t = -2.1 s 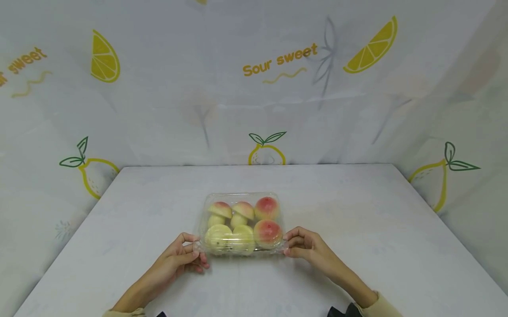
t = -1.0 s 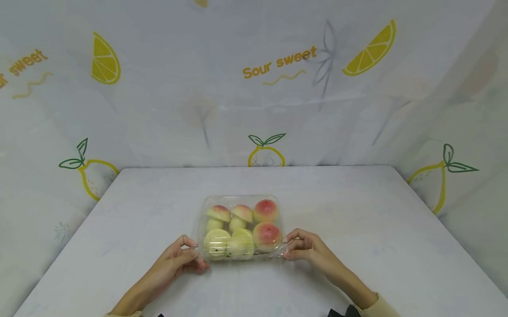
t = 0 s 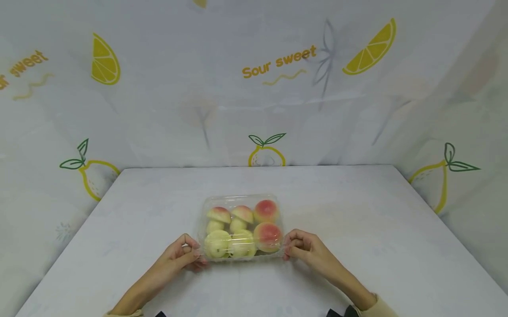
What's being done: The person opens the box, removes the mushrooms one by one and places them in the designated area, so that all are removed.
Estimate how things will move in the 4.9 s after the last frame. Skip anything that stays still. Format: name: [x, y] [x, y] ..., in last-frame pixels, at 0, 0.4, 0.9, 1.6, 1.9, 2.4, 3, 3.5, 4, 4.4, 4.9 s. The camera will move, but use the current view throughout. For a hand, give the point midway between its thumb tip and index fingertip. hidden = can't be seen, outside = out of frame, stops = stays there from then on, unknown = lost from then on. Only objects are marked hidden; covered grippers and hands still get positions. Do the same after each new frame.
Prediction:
clear plastic clamshell box: [241, 227] [241, 227] [241, 227] [240, 225] [240, 224] [240, 220] [240, 215] [239, 213] [240, 213] [240, 214] [240, 218]
left hand: [204, 252] [203, 242] [207, 231] [209, 228] [207, 229] [207, 230] [208, 229] [208, 229] [208, 231] [208, 239] [208, 238]
right hand: [290, 250] [289, 247] [289, 229] [289, 213] [287, 207] [286, 194] [283, 182] [281, 183] [279, 184] [278, 188] [278, 193]

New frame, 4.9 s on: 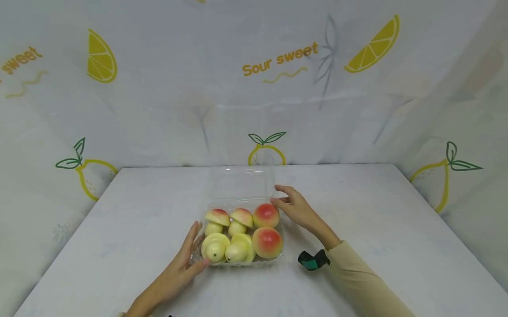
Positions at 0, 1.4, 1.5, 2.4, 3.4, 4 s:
right hand: [279, 193] [276, 226] [274, 229] [267, 245] stops

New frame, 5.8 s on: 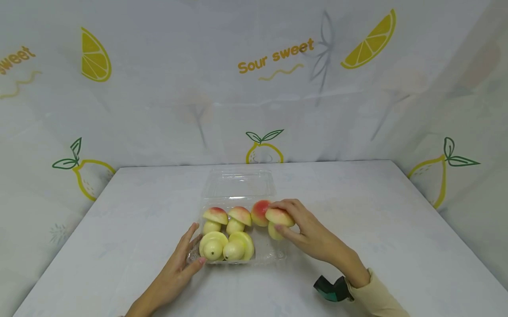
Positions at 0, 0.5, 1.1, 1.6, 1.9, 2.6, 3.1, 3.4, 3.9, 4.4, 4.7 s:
red-capped yellow mushroom: [279, 221] [283, 215] [294, 208] [301, 203] [304, 202] [307, 201] [309, 199] [311, 197] [315, 196] [317, 195] [317, 192]
right hand: [277, 220] [283, 214] [294, 207] [302, 201] [304, 200] [308, 198] [312, 195] [313, 193] [317, 192] [320, 191] [319, 187]

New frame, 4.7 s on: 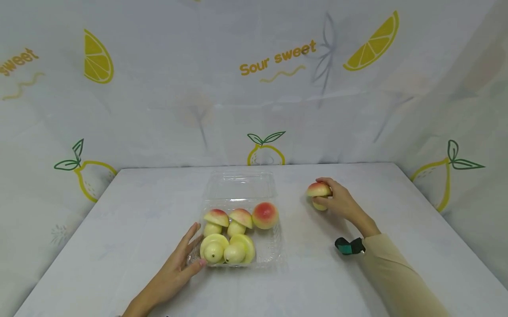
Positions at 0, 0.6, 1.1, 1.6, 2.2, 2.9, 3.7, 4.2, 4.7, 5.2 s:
red-capped yellow mushroom: [319, 195] [325, 193] [336, 195] [345, 199] [349, 199] [353, 200] [351, 202] stops
right hand: [321, 190] [328, 187] [338, 189] [348, 193] [353, 192] [355, 193] [352, 195] [348, 193] [338, 191] [319, 198]

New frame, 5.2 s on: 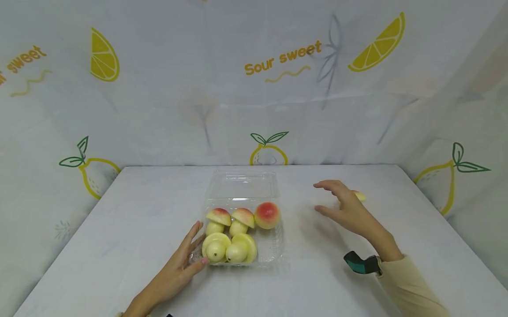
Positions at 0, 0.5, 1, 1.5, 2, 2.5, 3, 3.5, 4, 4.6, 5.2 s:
red-capped yellow mushroom: [268, 215] [268, 215] [268, 215] [268, 215] [268, 215] [267, 215] [267, 216] [266, 214] [267, 212] [270, 209] [284, 209]
right hand: [322, 198] [305, 207] [294, 214] [283, 217] [275, 219] [271, 220] [270, 220] [268, 217] [268, 215] [272, 211] [287, 209]

